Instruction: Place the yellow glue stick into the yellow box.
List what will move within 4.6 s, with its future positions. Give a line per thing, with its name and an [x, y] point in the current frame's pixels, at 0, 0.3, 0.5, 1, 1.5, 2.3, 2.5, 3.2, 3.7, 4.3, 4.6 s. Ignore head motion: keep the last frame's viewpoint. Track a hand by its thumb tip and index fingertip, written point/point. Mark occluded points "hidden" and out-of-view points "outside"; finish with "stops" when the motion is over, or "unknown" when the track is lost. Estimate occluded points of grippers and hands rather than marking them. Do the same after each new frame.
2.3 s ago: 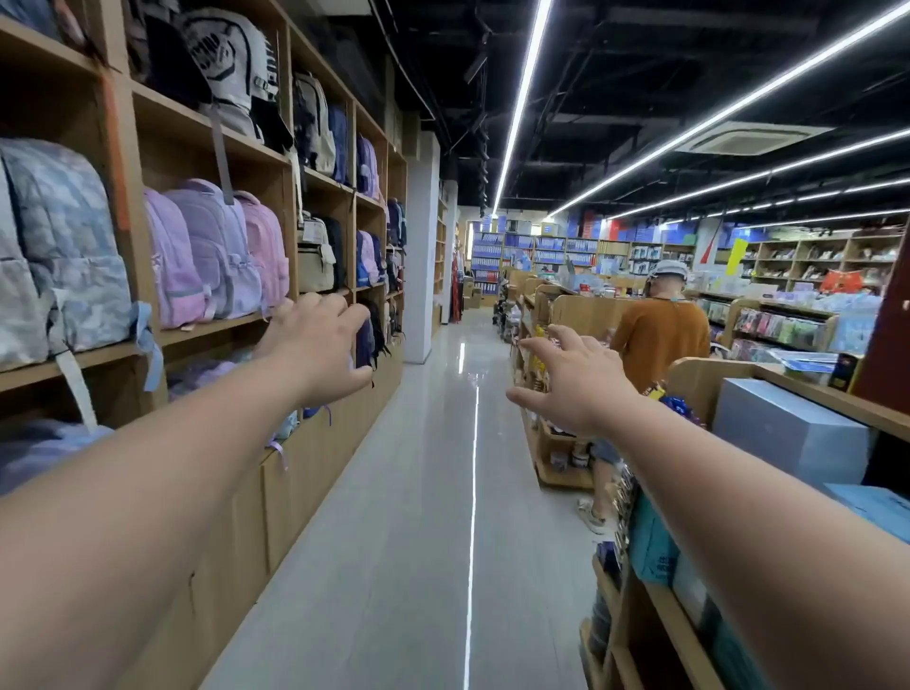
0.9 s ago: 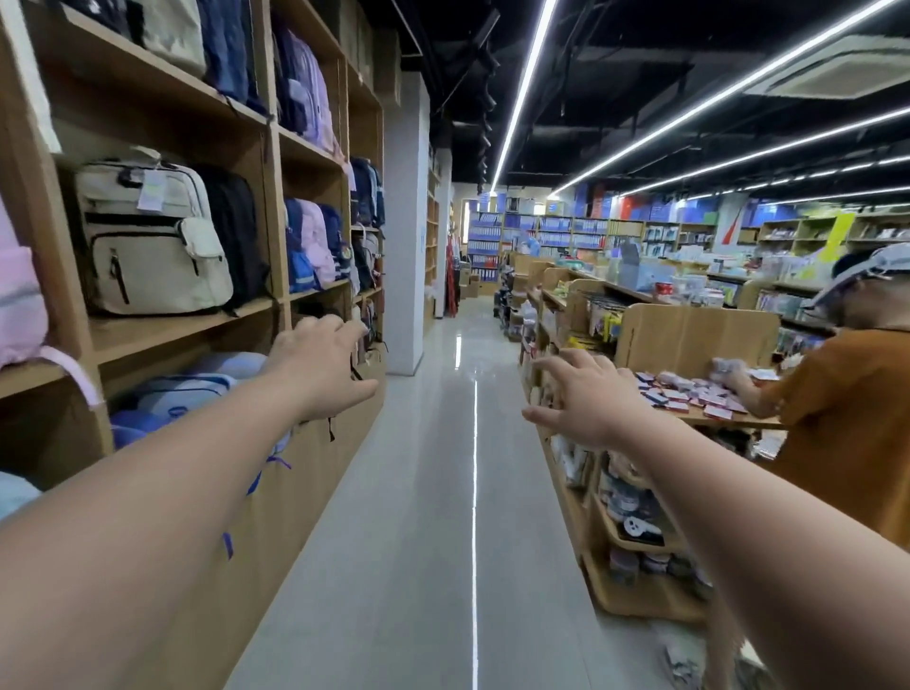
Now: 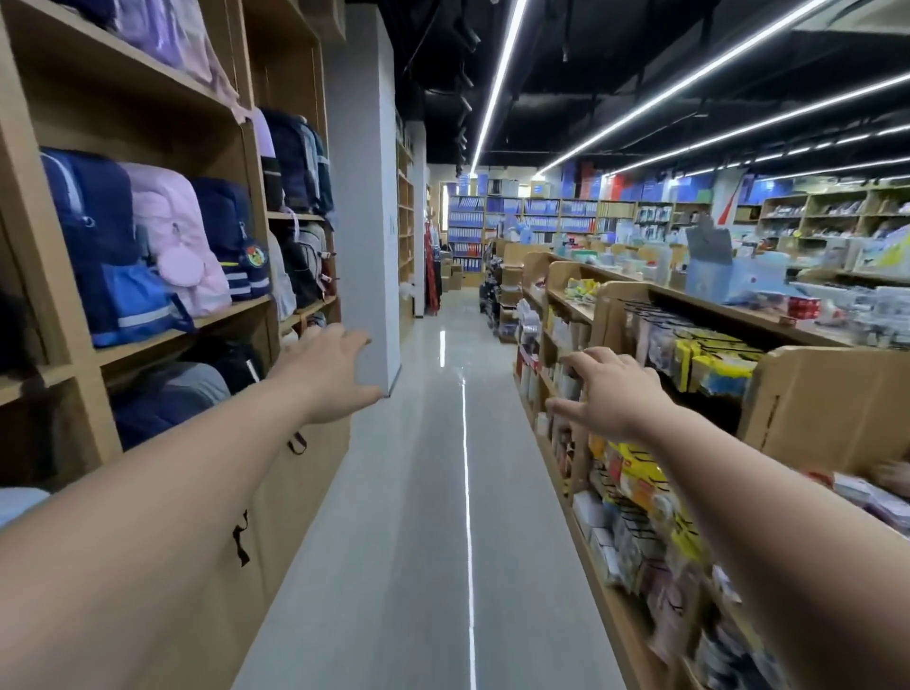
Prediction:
green display box: hidden hidden hidden hidden [625, 303] [625, 303] [625, 303] [625, 303] [625, 301] [606, 304] [607, 304]
left hand: [388, 388]/[368, 335] [401, 338]/[387, 307] [405, 313]/[395, 290] [450, 294]/[446, 279] [483, 285]/[480, 275] [545, 291]/[551, 284] [565, 294]/[571, 287] [589, 307]/[596, 310] [586, 308]/[594, 309] [585, 298]/[589, 297] [588, 295]/[594, 292]
right hand: [539, 399]/[561, 353] [499, 346]/[515, 319] [487, 325]/[503, 307] [504, 301]/[517, 291] [516, 292]/[526, 285] [562, 298]/[576, 295] [579, 300]/[592, 297] [610, 308]/[619, 307] [614, 306]/[615, 307] [596, 312]/[595, 310] [596, 314]/[595, 311]

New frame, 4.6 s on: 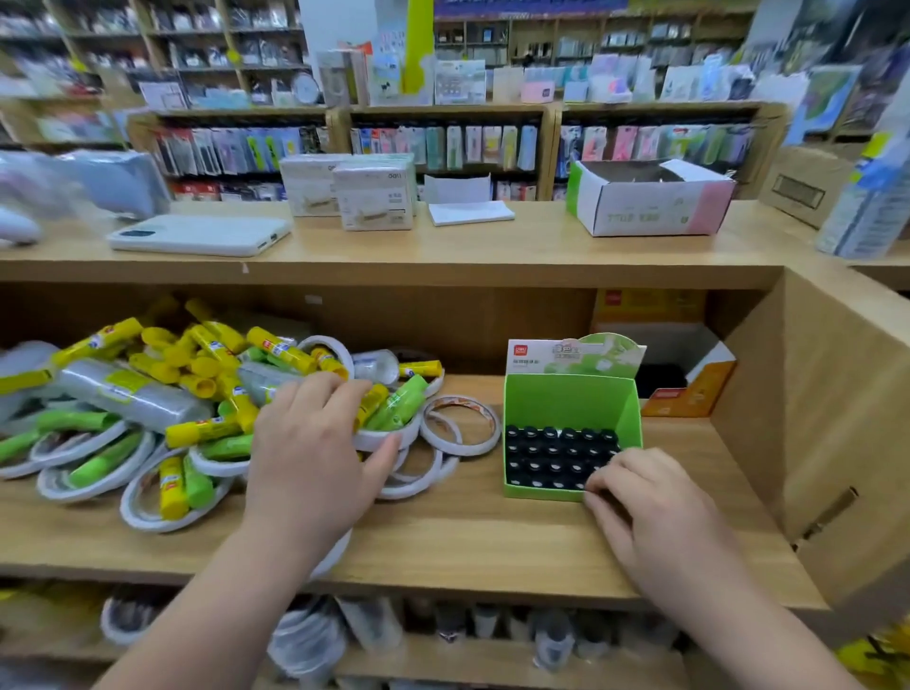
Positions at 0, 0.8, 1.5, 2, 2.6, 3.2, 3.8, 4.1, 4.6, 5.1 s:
green display box: [572, 423] [569, 426] [564, 415] [555, 389] [523, 370] [508, 360] stops
yellow display box: [668, 359] [668, 359] [668, 359] [667, 354] [660, 389] [667, 440] [643, 460] stops
yellow glue stick: [370, 404] [469, 415] [652, 417] [629, 404] [663, 417] [695, 464] [611, 438] [598, 418] [586, 423] [589, 430]
left hand: [390, 438]/[359, 396] [445, 393]/[456, 394] [553, 492]/[525, 492] [540, 448]/[507, 444] [503, 436]/[488, 438] [605, 498]/[604, 461] [582, 505]/[587, 480] [581, 501]/[585, 474] [583, 501]/[587, 475] [580, 499]/[582, 483]
right hand: [592, 505]/[597, 502] [583, 484]/[585, 462] [651, 432]/[647, 419] [635, 419]/[645, 403] [659, 433]/[673, 444] [684, 498]/[688, 466] [613, 437]/[620, 411] [605, 408]/[604, 399] [594, 412]/[590, 407] [580, 385]/[614, 396]

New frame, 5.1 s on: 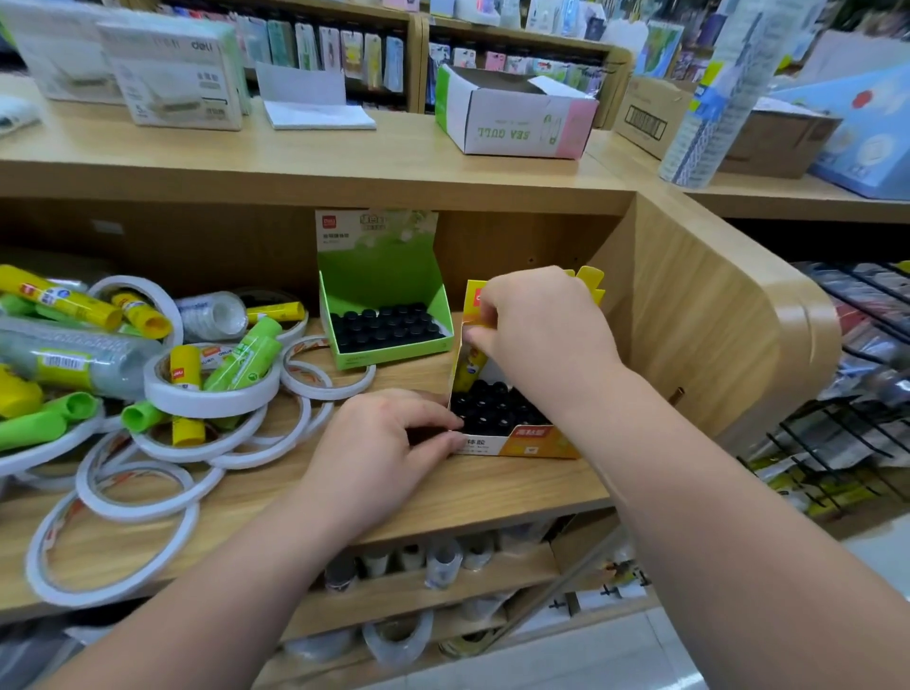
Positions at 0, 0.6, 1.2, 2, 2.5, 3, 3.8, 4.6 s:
yellow display box: [518, 387] [516, 389] [517, 382] [509, 369] stops
left hand: [464, 433]/[466, 417] [463, 431]/[467, 415] [463, 428]/[465, 417] outside outside outside outside outside
right hand: [460, 317]/[493, 326] [463, 326]/[481, 344] [465, 338]/[484, 341] [146, 348]/[165, 338] [15, 281]/[54, 268] outside outside outside

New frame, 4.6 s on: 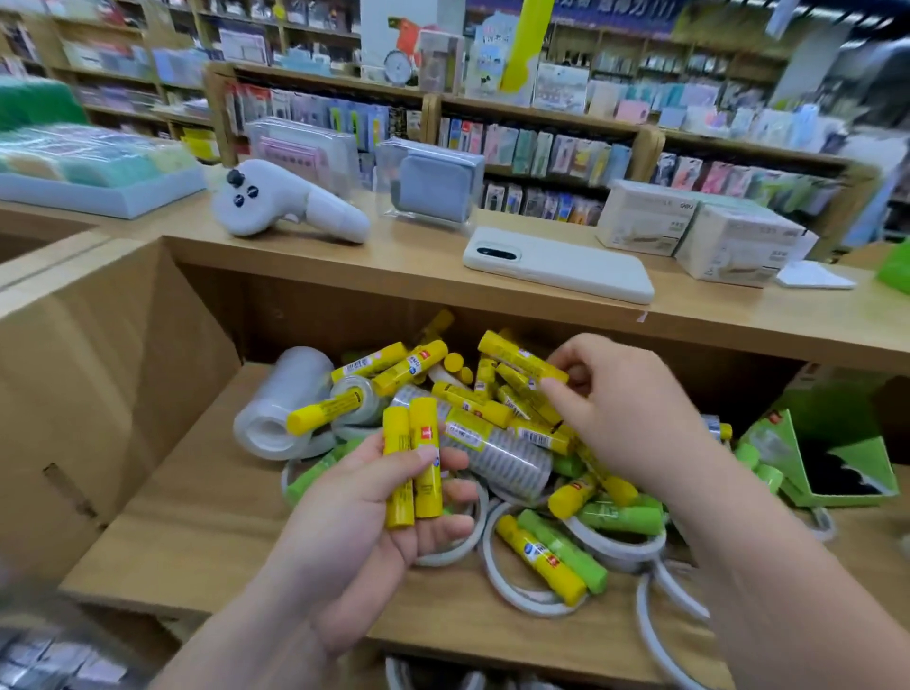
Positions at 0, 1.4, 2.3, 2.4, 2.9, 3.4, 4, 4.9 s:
bunch of yellow glue sticks: [412, 462] [266, 535] [307, 531] [344, 521] [454, 492] [479, 501] [523, 513] outside
yellow glue stick: hidden [653, 425] [653, 425] [653, 425] [653, 425] [653, 425] [632, 436] outside
yellow glue stick: hidden hidden [355, 503] [394, 501] [514, 476] [521, 510] [566, 535] outside
left hand: [443, 455]/[456, 433] [303, 511]/[342, 509] [334, 512]/[366, 474] [367, 493]/[406, 469] [509, 487]/[516, 466] [525, 493]/[523, 455] [567, 517]/[570, 476] outside
right hand: [540, 377]/[546, 368] [350, 492]/[300, 448] [327, 487]/[356, 433] [367, 476]/[398, 441] [512, 436]/[495, 419] [534, 454]/[527, 455] [635, 448]/[642, 433] outside

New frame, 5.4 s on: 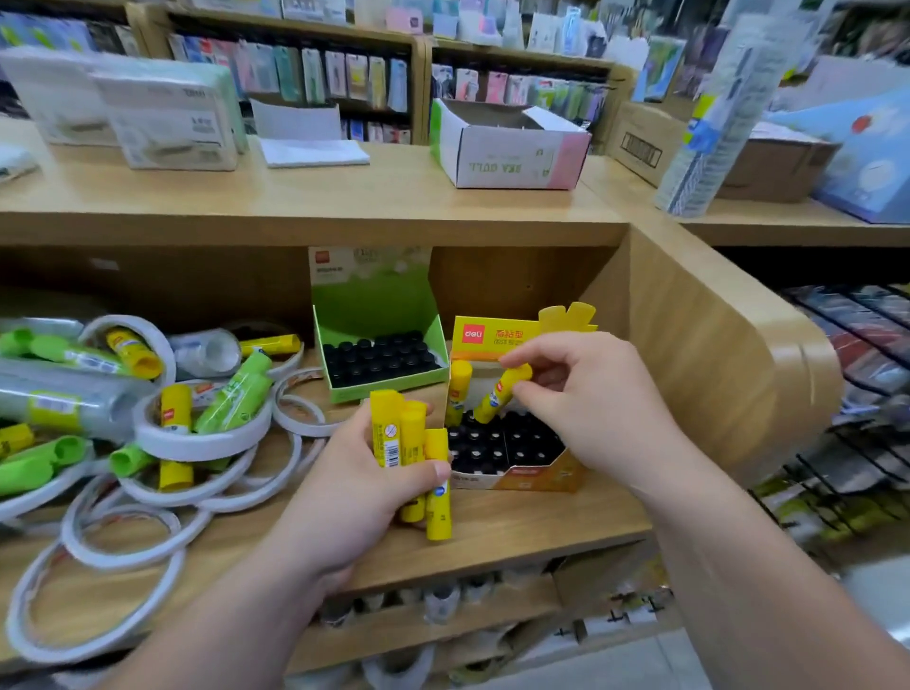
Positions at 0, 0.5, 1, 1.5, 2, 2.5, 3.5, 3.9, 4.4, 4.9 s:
yellow display box: [512, 410] [512, 410] [512, 410] [512, 410] [512, 410] [512, 410] [507, 390] [505, 387] [510, 365] [510, 365]
bunch of yellow glue sticks: [409, 458] [409, 454] [418, 460] [414, 455] [387, 443] [426, 434] [429, 419] [427, 418] [408, 413] [453, 417]
yellow glue stick: [502, 393] [481, 393] [473, 387] [474, 386] [473, 387] [477, 367] stops
yellow glue stick: [438, 484] [429, 479] [432, 485] [433, 479] [419, 457] [465, 462] [493, 377] [492, 376] [495, 366] [500, 353]
yellow glue stick: hidden hidden hidden hidden hidden hidden [443, 430] [442, 430] [423, 429] [473, 434]
left hand: [455, 475]/[431, 414] [445, 467]/[437, 426] [452, 478]/[439, 432] [452, 467]/[441, 420] [438, 452]/[422, 401] [490, 466]/[458, 395] [470, 449]/[460, 402] [471, 448]/[456, 402] [471, 445]/[449, 396] [511, 436]/[491, 387]
right hand: [515, 383]/[500, 367] [487, 376]/[487, 360] [479, 368]/[477, 361] [477, 357]/[480, 357] [484, 366]/[483, 362] [452, 421]/[454, 406] [495, 362]/[503, 361] [496, 364]/[502, 366] [469, 368]/[474, 361] [480, 398]/[492, 382]

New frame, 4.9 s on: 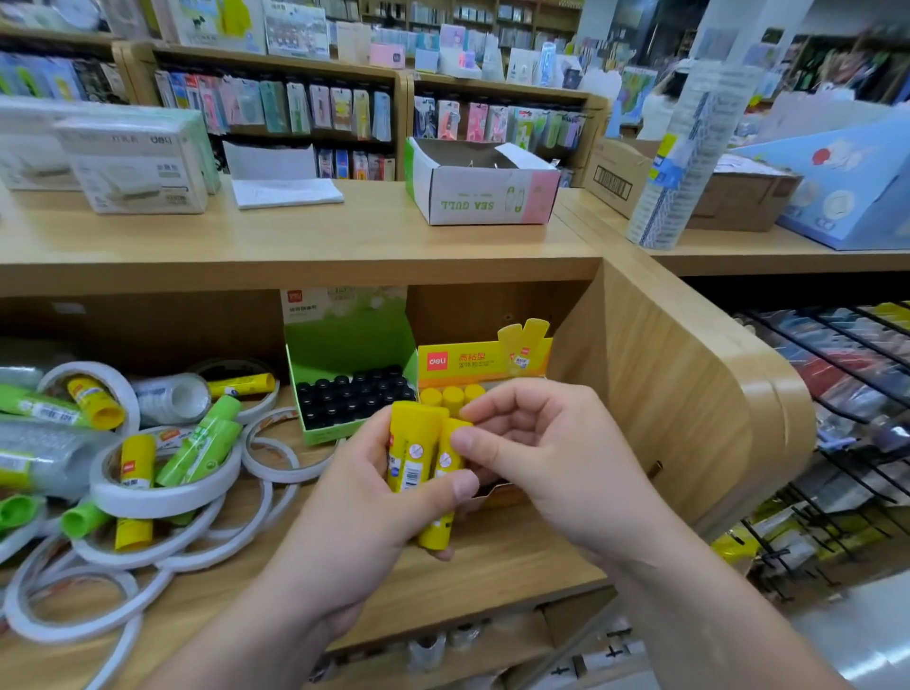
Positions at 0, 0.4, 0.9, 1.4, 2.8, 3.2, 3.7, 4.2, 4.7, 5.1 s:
yellow display box: [481, 405] [481, 405] [481, 405] [487, 430] [454, 421] [455, 419] [454, 400] [466, 422] [441, 441] [437, 439]
bunch of yellow glue sticks: [424, 467] [405, 451] [375, 439] [424, 477] [382, 464] [362, 449] [394, 446] [395, 443] [356, 475] [366, 479]
yellow glue stick: [445, 484] [459, 464] [454, 433] [512, 391] [467, 407] [466, 408] [458, 416] [448, 426] stops
yellow glue stick: hidden hidden hidden [433, 488] [388, 473] [369, 453] [410, 457] [485, 374] [488, 400] [471, 433]
left hand: [484, 487]/[463, 432] [469, 492]/[448, 431] [445, 468]/[410, 420] [450, 502]/[448, 465] [413, 488]/[406, 457] [400, 477]/[392, 445] [457, 474]/[439, 431] [413, 454]/[424, 456] [375, 481]/[384, 466] [386, 488]/[389, 475]
right hand: [452, 445]/[465, 427] [466, 420]/[480, 414] [487, 397]/[488, 382] [507, 383]/[519, 366] [461, 382]/[474, 385] [460, 381]/[471, 388] [406, 446]/[417, 426] [514, 359]/[511, 321] [499, 391]/[491, 361] [475, 423]/[461, 415]

